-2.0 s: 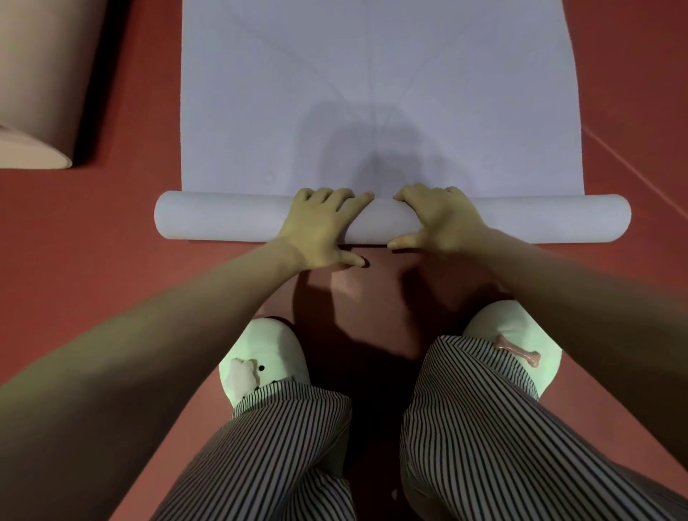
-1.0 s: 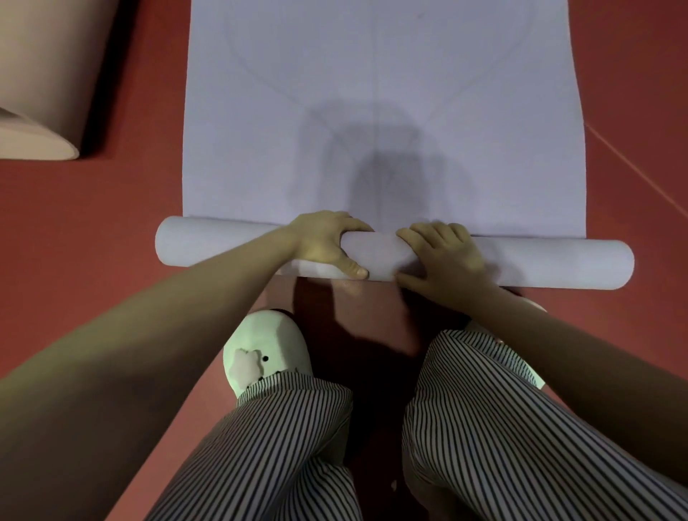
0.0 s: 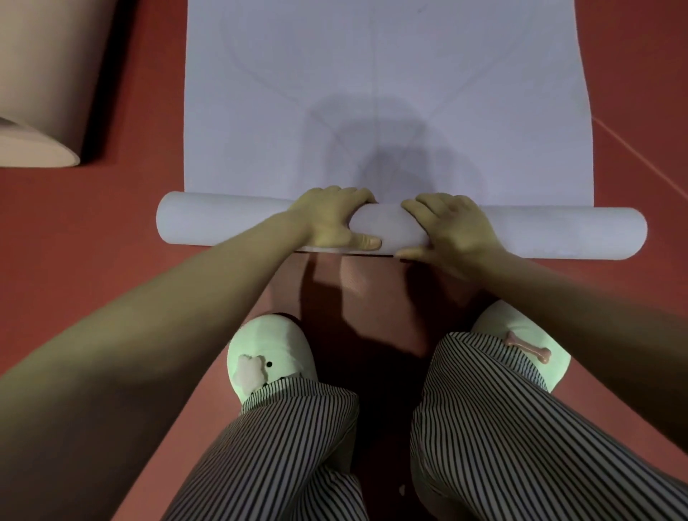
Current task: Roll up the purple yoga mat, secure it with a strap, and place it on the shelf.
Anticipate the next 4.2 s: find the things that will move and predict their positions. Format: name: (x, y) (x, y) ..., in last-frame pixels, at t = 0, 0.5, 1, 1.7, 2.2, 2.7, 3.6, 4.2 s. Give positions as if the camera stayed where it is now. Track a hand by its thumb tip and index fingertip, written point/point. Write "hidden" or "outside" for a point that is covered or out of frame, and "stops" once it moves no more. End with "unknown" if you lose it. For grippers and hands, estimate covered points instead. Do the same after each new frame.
left hand: (379, 241)/(376, 206) (382, 259)/(377, 194) (383, 256)/(384, 210) (388, 254)/(386, 218) (385, 268)/(384, 203) (383, 236)/(390, 189) (404, 257)/(400, 201) (405, 248)/(398, 182)
right hand: (394, 253)/(413, 212) (397, 245)/(403, 192) (403, 253)/(404, 222) (400, 281)/(407, 228) (401, 252)/(403, 204) (402, 248)/(409, 185) (405, 238)/(422, 204) (425, 242)/(426, 176)

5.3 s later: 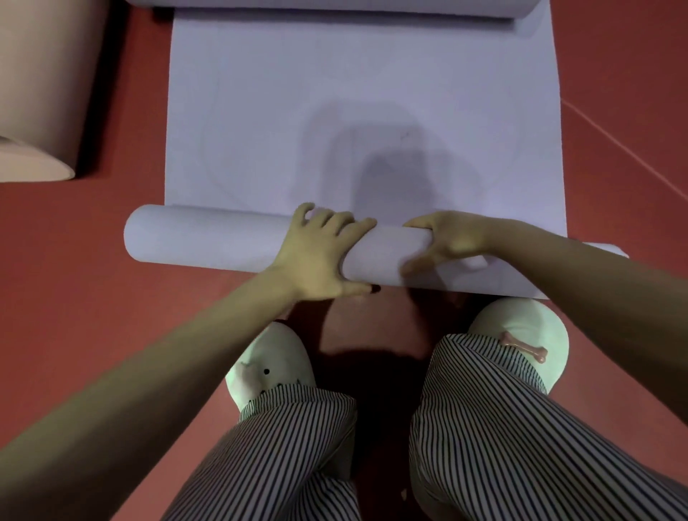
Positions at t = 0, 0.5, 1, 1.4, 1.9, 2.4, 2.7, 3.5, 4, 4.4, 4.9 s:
purple yoga mat: (368, 155) (364, 154) (366, 140) (368, 132) (366, 147) (367, 146) (367, 139) (369, 125) (364, 141) (363, 143) (366, 127)
left hand: (372, 288)/(368, 223) (369, 286)/(367, 221) (378, 257)/(376, 206) (356, 261)/(367, 189) (361, 279)/(380, 227) (359, 285)/(354, 207) (368, 269)/(355, 200) (372, 259)/(370, 179) (375, 273)/(379, 227) (377, 260)/(380, 220) (373, 260)/(368, 196)
right hand: (402, 273)/(397, 248) (396, 272)/(397, 220) (384, 265)/(407, 211) (387, 239)/(398, 211) (397, 258)/(400, 226) (382, 266)/(385, 209) (385, 248)/(386, 207) (380, 240)/(385, 180) (386, 266)/(377, 235) (389, 288)/(395, 217) (385, 245)/(382, 209)

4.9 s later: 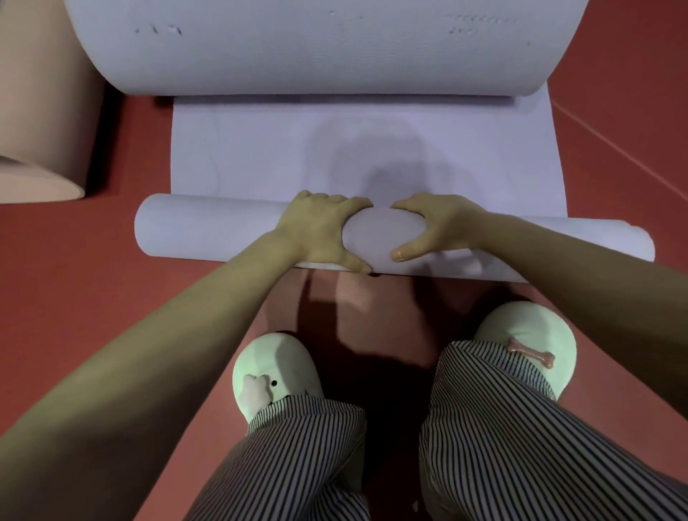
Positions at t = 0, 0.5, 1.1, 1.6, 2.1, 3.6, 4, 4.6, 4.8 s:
purple yoga mat: (365, 140) (368, 154) (367, 143) (366, 141) (368, 135) (360, 131) (350, 143) (351, 143) (355, 138)
left hand: (376, 269)/(370, 206) (377, 272)/(380, 225) (375, 282)/(372, 206) (378, 245)/(380, 191) (374, 254)/(362, 183) (383, 259)/(378, 191) (381, 263)/(383, 219) (382, 284)/(371, 202) (382, 276)/(379, 202)
right hand: (388, 254)/(384, 218) (394, 263)/(386, 219) (377, 270)/(378, 209) (395, 285)/(401, 209) (387, 251)/(382, 182) (383, 229)/(398, 185) (395, 266)/(393, 211) (395, 252)/(396, 183) (393, 239)/(400, 160)

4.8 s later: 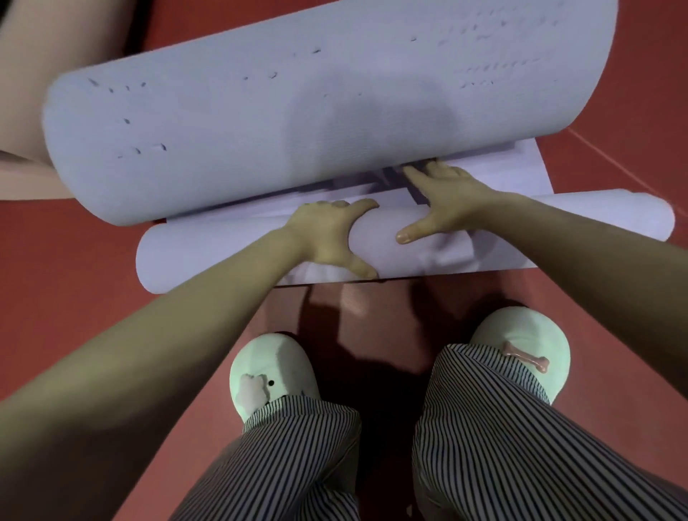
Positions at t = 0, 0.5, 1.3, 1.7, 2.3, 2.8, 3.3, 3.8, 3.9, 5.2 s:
purple yoga mat: (357, 144) (348, 140) (349, 143) (343, 148) (343, 168) (344, 155) (346, 159) (351, 188) (351, 180) (347, 159)
left hand: (381, 279)/(379, 207) (379, 256)/(380, 208) (375, 255)/(368, 188) (365, 281)/(366, 196) (357, 277)/(372, 215) (362, 247)/(358, 194) (359, 273)/(373, 201) (364, 292)/(374, 233) (365, 271)/(362, 210) (368, 253)/(365, 201)
right hand: (392, 242)/(399, 167) (390, 262)/(391, 210) (392, 262)/(387, 185) (388, 231)/(399, 153) (379, 235)/(379, 194) (362, 260)/(372, 190) (361, 243)/(369, 207) (363, 254)/(375, 221) (367, 249)/(376, 195) (369, 269)/(358, 197)

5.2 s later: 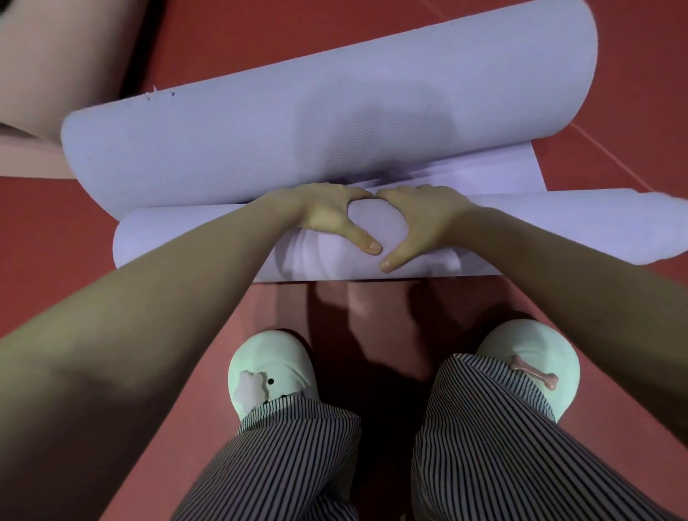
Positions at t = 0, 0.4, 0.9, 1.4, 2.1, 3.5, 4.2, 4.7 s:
purple yoga mat: (363, 157) (361, 150) (363, 147) (356, 192) (367, 162) (360, 175) (352, 206) (357, 185)
left hand: (380, 255)/(378, 201) (380, 259)/(371, 167) (361, 272)/(365, 188) (357, 287)/(374, 235) (368, 223)/(354, 182) (374, 251)/(362, 205) (370, 288)/(377, 226) (366, 211)/(355, 166)
right hand: (379, 272)/(371, 197) (377, 273)/(379, 205) (372, 251)/(372, 190) (375, 264)/(382, 212) (366, 258)/(376, 201) (372, 257)/(377, 197) (374, 269)/(373, 237) (370, 262)/(376, 202)

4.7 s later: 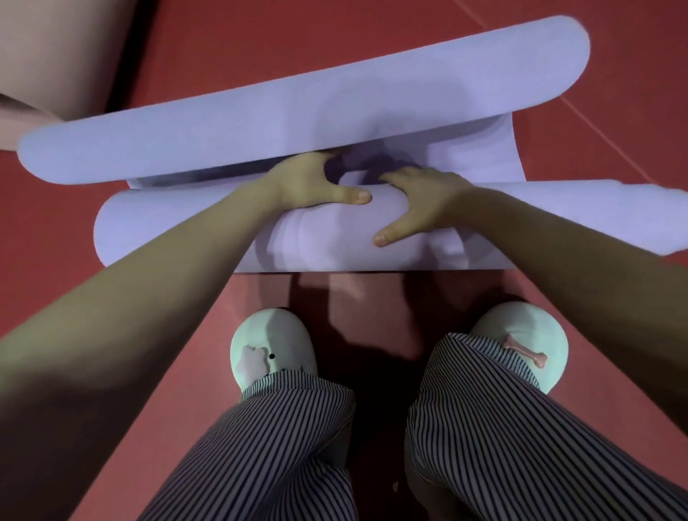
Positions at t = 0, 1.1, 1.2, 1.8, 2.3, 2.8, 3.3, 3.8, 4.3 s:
purple yoga mat: (360, 165) (362, 156) (367, 153) (368, 133) (365, 120) (370, 109) (369, 110) (369, 113) (367, 124)
left hand: (368, 192)/(358, 147) (364, 200)/(344, 154) (367, 221)/(348, 153) (364, 185)/(357, 122) (353, 139)/(341, 123) (353, 97)/(337, 76) (348, 124)/(337, 90) (356, 131)/(348, 43) (341, 163)/(347, 63)
right hand: (371, 243)/(378, 183) (370, 224)/(378, 147) (372, 218)/(375, 145) (365, 186)/(382, 117) (376, 166)/(389, 98) (378, 136)/(395, 69) (376, 117)/(393, 42) (375, 126)/(398, 35) (386, 151)/(406, 92)

